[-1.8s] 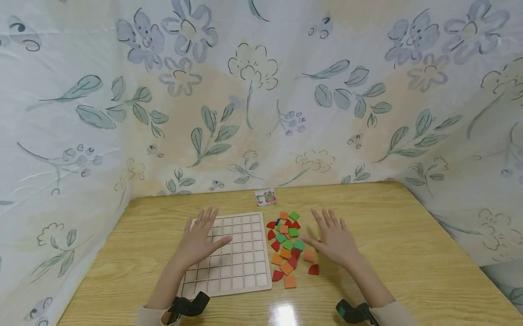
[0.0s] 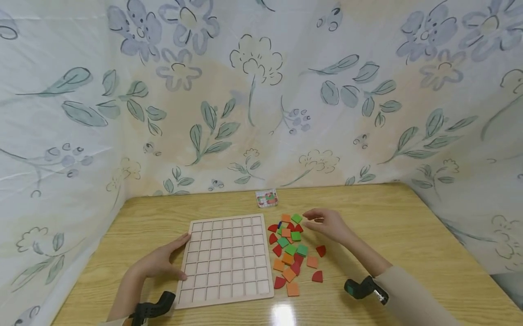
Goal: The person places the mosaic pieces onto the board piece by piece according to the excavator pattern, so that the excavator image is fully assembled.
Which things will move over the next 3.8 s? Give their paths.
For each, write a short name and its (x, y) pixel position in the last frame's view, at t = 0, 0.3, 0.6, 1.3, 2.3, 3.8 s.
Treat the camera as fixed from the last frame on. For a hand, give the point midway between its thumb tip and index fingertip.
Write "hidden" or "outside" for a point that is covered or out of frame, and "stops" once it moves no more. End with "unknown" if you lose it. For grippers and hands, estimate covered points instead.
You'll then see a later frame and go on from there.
blue semicircle mosaic piece: (279, 224) (279, 224) (279, 224) (277, 222) (267, 231) (260, 235)
right hand: (306, 221) (292, 219) (281, 220) (279, 223) (270, 231) (262, 236)

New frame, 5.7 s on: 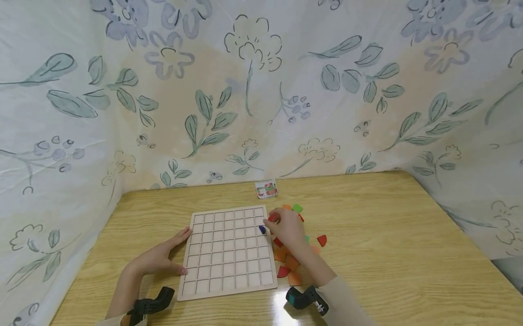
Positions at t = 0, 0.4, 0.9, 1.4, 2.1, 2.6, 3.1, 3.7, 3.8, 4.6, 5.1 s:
red quarter-circle mosaic piece: (322, 240) (322, 240) (322, 240) (319, 234) (321, 236) (321, 237) (308, 233) (261, 224) (254, 225) (230, 223) (228, 223)
right hand: (269, 220) (302, 213) (322, 240) (320, 236) (320, 238) (323, 239) (308, 235) (261, 226) (255, 227) (231, 224) (227, 225)

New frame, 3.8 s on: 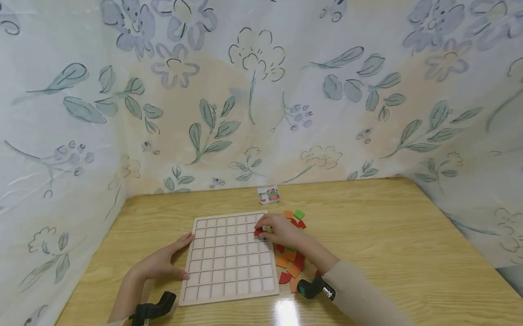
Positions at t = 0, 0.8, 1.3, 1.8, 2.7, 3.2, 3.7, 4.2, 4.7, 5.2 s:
red quarter-circle mosaic piece: (257, 232) (233, 230) stops
orange square mosaic piece: (288, 214) (288, 214) (288, 214) (288, 214) (288, 214) (289, 215) (289, 216) (290, 214) (283, 213) (276, 217)
right hand: (258, 234) (234, 231) (230, 232) (231, 233) (232, 231) (275, 211) (290, 217) (290, 215) (284, 215) (276, 219)

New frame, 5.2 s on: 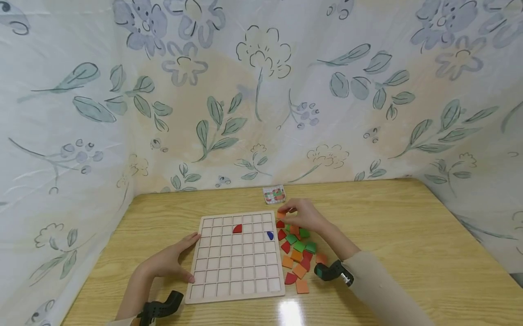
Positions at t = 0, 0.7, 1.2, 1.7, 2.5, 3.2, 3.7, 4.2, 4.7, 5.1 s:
orange square mosaic piece: (281, 216) (251, 229) (247, 230) stops
right hand: (281, 217) (252, 230) (247, 232) (252, 227) (304, 215) (310, 225) (310, 242) (318, 259) (313, 266) (294, 274)

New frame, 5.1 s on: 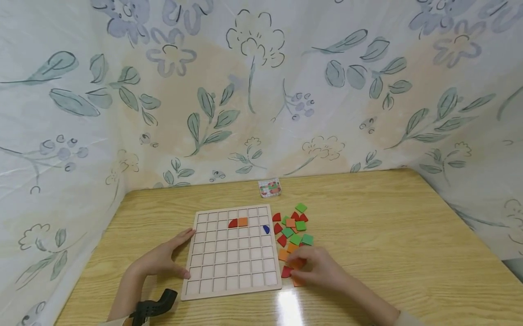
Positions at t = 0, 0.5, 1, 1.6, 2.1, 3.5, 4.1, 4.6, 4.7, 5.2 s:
red quarter-circle mosaic piece: (282, 241) (282, 241) (282, 241) (282, 239) (278, 230) (252, 220) stops
right hand: (291, 269) (283, 243) (280, 243) (280, 242) (277, 233) (249, 226) (259, 215) (297, 210) (300, 214) (304, 228)

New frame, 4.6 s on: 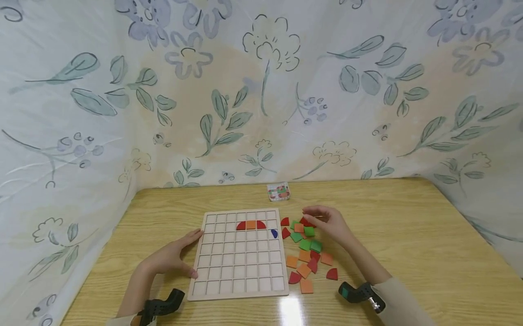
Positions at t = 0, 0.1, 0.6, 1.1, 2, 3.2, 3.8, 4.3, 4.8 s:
green square mosaic piece: (309, 232) (309, 232) (309, 232) (309, 234) (310, 227) (242, 236) stops
right hand: (306, 215) (310, 219) (313, 234) (312, 237) (311, 229) (242, 239) (238, 240) (238, 240) (246, 237)

